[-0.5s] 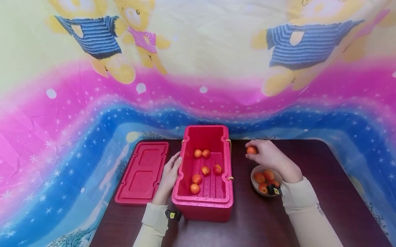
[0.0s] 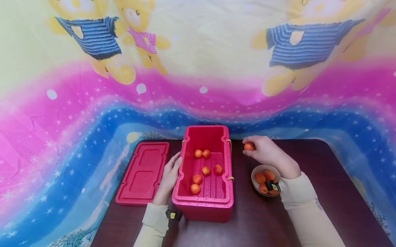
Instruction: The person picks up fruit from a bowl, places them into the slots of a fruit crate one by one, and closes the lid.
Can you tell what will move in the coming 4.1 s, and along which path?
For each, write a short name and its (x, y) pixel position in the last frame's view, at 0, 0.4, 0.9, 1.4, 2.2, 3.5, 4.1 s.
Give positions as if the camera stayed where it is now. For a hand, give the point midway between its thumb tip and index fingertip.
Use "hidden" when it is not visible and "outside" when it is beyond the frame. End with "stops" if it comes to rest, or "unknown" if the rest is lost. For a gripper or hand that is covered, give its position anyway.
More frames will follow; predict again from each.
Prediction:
small orange fruit: (249, 147) (245, 144) (239, 140) (229, 138) (217, 141) (204, 147) (208, 168)
right hand: (245, 148) (241, 145) (235, 142) (226, 140) (213, 144) (202, 152) (202, 153)

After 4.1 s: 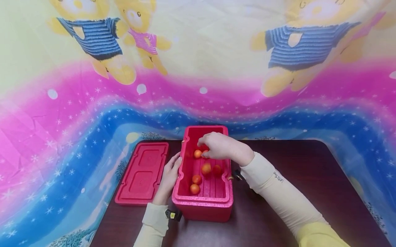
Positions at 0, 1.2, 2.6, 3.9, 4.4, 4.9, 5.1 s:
small orange fruit: (207, 167) (217, 192) stops
right hand: (202, 153) (231, 146) (265, 178) (259, 177) (259, 176) (263, 174) (264, 173)

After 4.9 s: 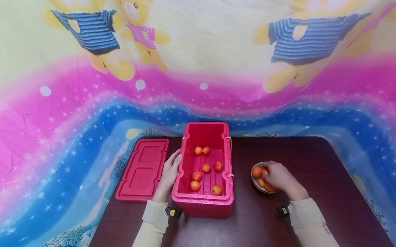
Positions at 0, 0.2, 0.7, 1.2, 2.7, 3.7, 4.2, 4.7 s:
small orange fruit: (265, 172) (266, 170) (267, 165) (265, 158) (251, 145) (237, 142) (232, 140) (227, 140)
right hand: (264, 172) (265, 171) (266, 166) (265, 158) (249, 144) (234, 143) (229, 143) (225, 141)

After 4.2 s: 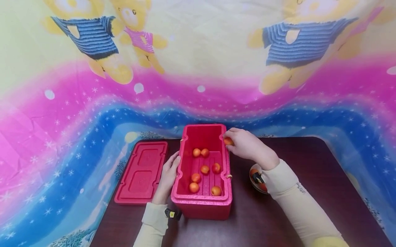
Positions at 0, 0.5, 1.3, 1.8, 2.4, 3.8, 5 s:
small orange fruit: (229, 141) (224, 141) (216, 141) (210, 143) (205, 143) (207, 163) (207, 163)
right hand: (227, 144) (222, 142) (214, 144) (209, 147) (205, 148) (212, 145) (264, 165)

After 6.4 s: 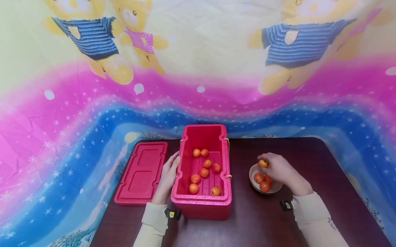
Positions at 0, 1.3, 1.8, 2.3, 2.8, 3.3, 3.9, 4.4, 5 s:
small yellow-orange fruit: (264, 163) (248, 134) (231, 131) (218, 132) (213, 134) (209, 136) (203, 141) (200, 144) (196, 160)
right hand: (262, 164) (246, 135) (229, 134) (217, 136) (211, 137) (207, 139) (201, 145) (199, 148) (200, 150)

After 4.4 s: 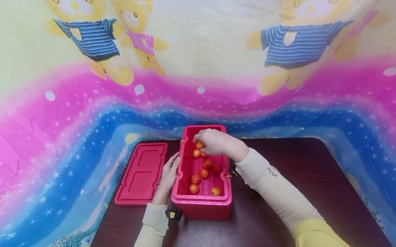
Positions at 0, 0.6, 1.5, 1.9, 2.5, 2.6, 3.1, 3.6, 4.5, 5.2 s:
small yellow-orange fruit: (200, 145) (196, 161) stops
small red-orange fruit: (258, 178) (258, 178) (258, 178) (258, 178) (258, 178) (258, 178) (258, 177) (259, 175) (255, 153) (245, 138)
right hand: (199, 149) (201, 150) (257, 155) (261, 172) (258, 176) (257, 176) (259, 179) (259, 174) (254, 153) (244, 139)

